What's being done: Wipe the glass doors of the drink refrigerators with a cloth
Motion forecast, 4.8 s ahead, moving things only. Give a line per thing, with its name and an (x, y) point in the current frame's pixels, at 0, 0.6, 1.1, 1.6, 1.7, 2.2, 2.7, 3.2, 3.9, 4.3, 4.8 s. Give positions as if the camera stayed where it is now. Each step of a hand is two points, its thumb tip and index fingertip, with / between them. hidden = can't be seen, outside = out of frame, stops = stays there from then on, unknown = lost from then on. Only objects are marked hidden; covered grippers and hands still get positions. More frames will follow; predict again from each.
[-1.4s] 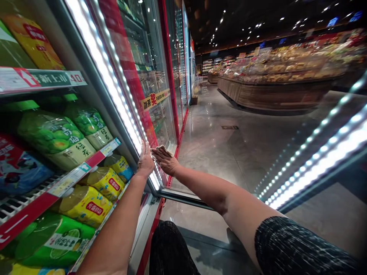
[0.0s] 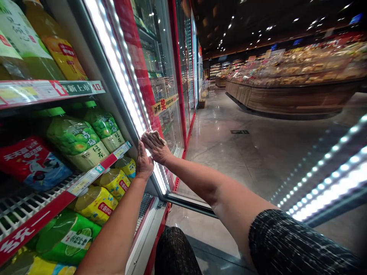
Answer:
beige cleaning cloth: (155, 138) (158, 141) (165, 143) (177, 147) (181, 144) (200, 150) (217, 155) (240, 159) (292, 159) (311, 166) (342, 164)
left hand: (150, 157)/(141, 142) (152, 149)/(147, 135) (153, 152)/(150, 135) (158, 155)/(152, 135) (161, 155)/(152, 135) (169, 148)/(151, 134) (172, 148)/(149, 136) stops
right hand: (148, 148)/(141, 141) (153, 150)/(146, 146) (161, 153)/(153, 149) (175, 156)/(165, 151) (178, 156)/(168, 150) (196, 161)/(185, 155) (211, 164)/(202, 157) (233, 167)/(224, 157) (275, 169)/(269, 155) (295, 173)/(289, 158) (326, 171)/(325, 154)

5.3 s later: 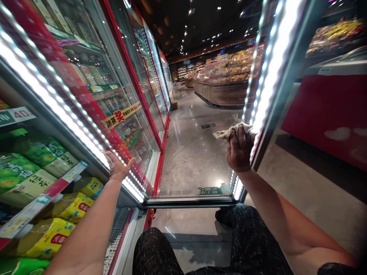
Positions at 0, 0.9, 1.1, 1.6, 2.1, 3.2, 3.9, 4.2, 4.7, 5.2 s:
beige cleaning cloth: (236, 134) (214, 135) (209, 136) (195, 138) (181, 140) (150, 150) (128, 147) (122, 153) (110, 145) (103, 140)
right hand: (227, 141)/(230, 128) (203, 145)/(201, 132) (197, 147)/(196, 134) (186, 151)/(183, 139) (173, 152)/(167, 142) (147, 159)/(136, 152) (127, 158)/(116, 154) (120, 162)/(109, 160) (105, 157)/(100, 156) (101, 152)/(87, 148)

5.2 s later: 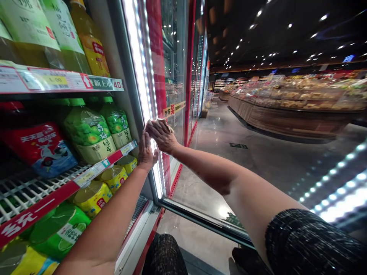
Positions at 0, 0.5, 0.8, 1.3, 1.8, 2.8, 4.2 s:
beige cleaning cloth: (160, 127) (162, 117) (164, 128) (173, 120) (181, 126) (202, 141) (245, 157)
left hand: (156, 149)/(147, 132) (150, 136)/(146, 119) (155, 135)/(151, 120) (157, 142)/(153, 122) (163, 144)/(153, 122) (162, 145)/(151, 122) (168, 145)/(150, 125)
right hand: (155, 137)/(145, 130) (156, 132)/(147, 125) (159, 139)/(152, 135) (167, 132)/(156, 126) (178, 138)/(166, 130) (196, 150)/(186, 142) (239, 165)/(230, 156)

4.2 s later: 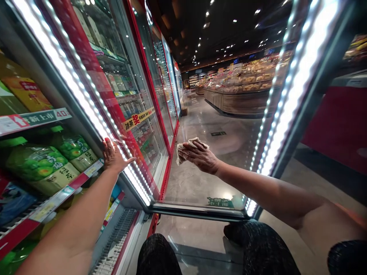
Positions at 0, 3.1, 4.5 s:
beige cleaning cloth: (191, 149) (250, 123) (199, 124)
right hand: (190, 157)/(178, 152) (243, 136)/(241, 119) (196, 138)/(185, 129)

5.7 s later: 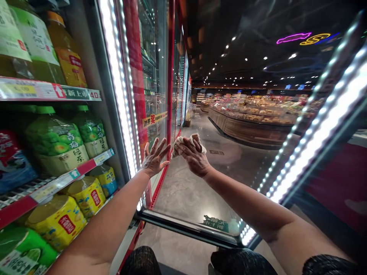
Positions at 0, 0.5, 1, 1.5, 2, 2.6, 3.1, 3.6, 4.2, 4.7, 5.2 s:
beige cleaning cloth: (189, 145) (178, 136) (166, 130) (152, 129) (142, 130) (138, 115) (139, 107) (145, 115) (156, 131) (162, 131) (174, 134)
left hand: (168, 161)/(170, 145) (160, 159)/(160, 141) (148, 152)/(147, 134) (139, 151)/(139, 134) (133, 149)/(130, 131) (128, 141)/(124, 121) (131, 136)/(127, 114) (137, 138)/(131, 116) (146, 141)/(130, 115) (146, 142)/(130, 115) (145, 145)/(132, 121)
right hand: (184, 153)/(173, 146) (174, 147)/(163, 139) (161, 142)/(151, 134) (148, 139)/(136, 133) (134, 137)/(127, 133) (131, 128)/(121, 124) (133, 120)/(125, 116) (140, 124)/(128, 117) (151, 138)/(140, 135) (157, 140)/(147, 136) (169, 144)/(159, 139)

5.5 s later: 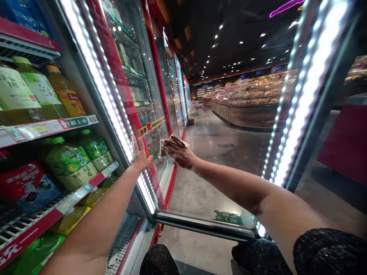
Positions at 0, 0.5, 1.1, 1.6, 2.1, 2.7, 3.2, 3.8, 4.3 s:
beige cleaning cloth: (173, 145) (185, 147) (201, 139) (221, 139) (242, 143) (259, 152) (281, 143) (297, 107) (292, 110)
left hand: (152, 154)/(140, 136) (168, 157)/(157, 138) (181, 158)/(167, 140) (194, 158)/(181, 138) (205, 157)/(189, 138) (220, 157)/(201, 141) (237, 160)/(228, 140) (242, 147)/(238, 127) (238, 147)/(238, 127)
right hand: (168, 152)/(159, 149) (180, 154)/(170, 150) (196, 150)/(186, 144) (216, 151)/(205, 143) (233, 154)/(225, 145) (254, 160)/(244, 149) (272, 151)/(271, 137) (287, 125)/(283, 106) (275, 128)/(273, 109)

